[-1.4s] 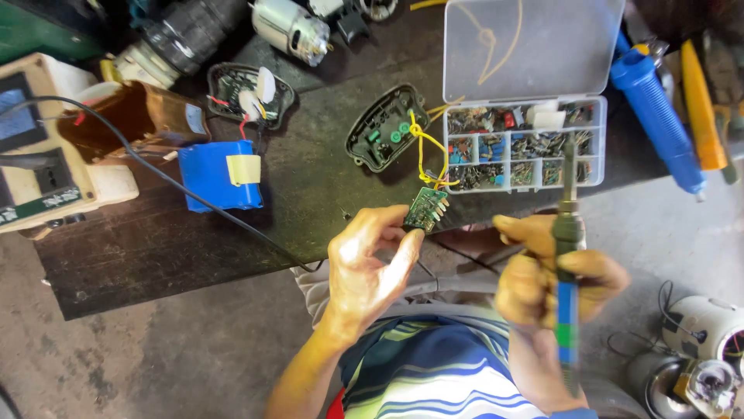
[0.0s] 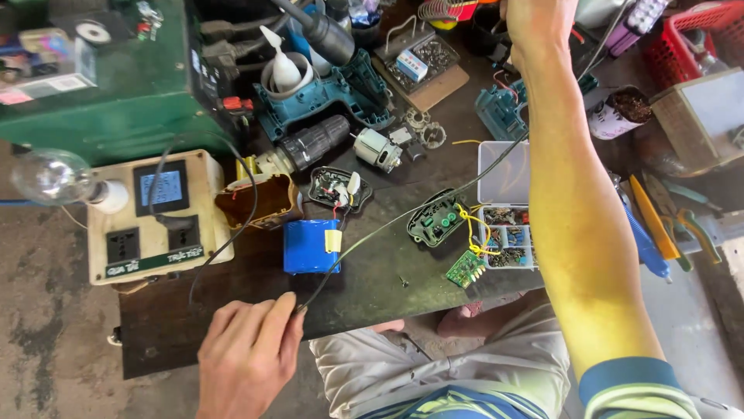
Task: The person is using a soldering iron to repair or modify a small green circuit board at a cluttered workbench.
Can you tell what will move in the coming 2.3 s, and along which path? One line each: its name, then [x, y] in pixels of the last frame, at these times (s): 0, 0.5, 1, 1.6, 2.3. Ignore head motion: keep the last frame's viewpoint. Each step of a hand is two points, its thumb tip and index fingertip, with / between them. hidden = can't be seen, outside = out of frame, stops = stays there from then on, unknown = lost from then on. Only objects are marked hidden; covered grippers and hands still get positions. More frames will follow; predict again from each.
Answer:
small green circuit board with yellow wires: [466, 269] [466, 269] [466, 269] [475, 270] [484, 267]
black power cord: [302, 307] [336, 280] [340, 313] stops
left hand: [299, 309]/[291, 300] [340, 277]/[335, 271] [450, 304]/[439, 283] [480, 287]/[476, 252] [485, 279]/[488, 255]

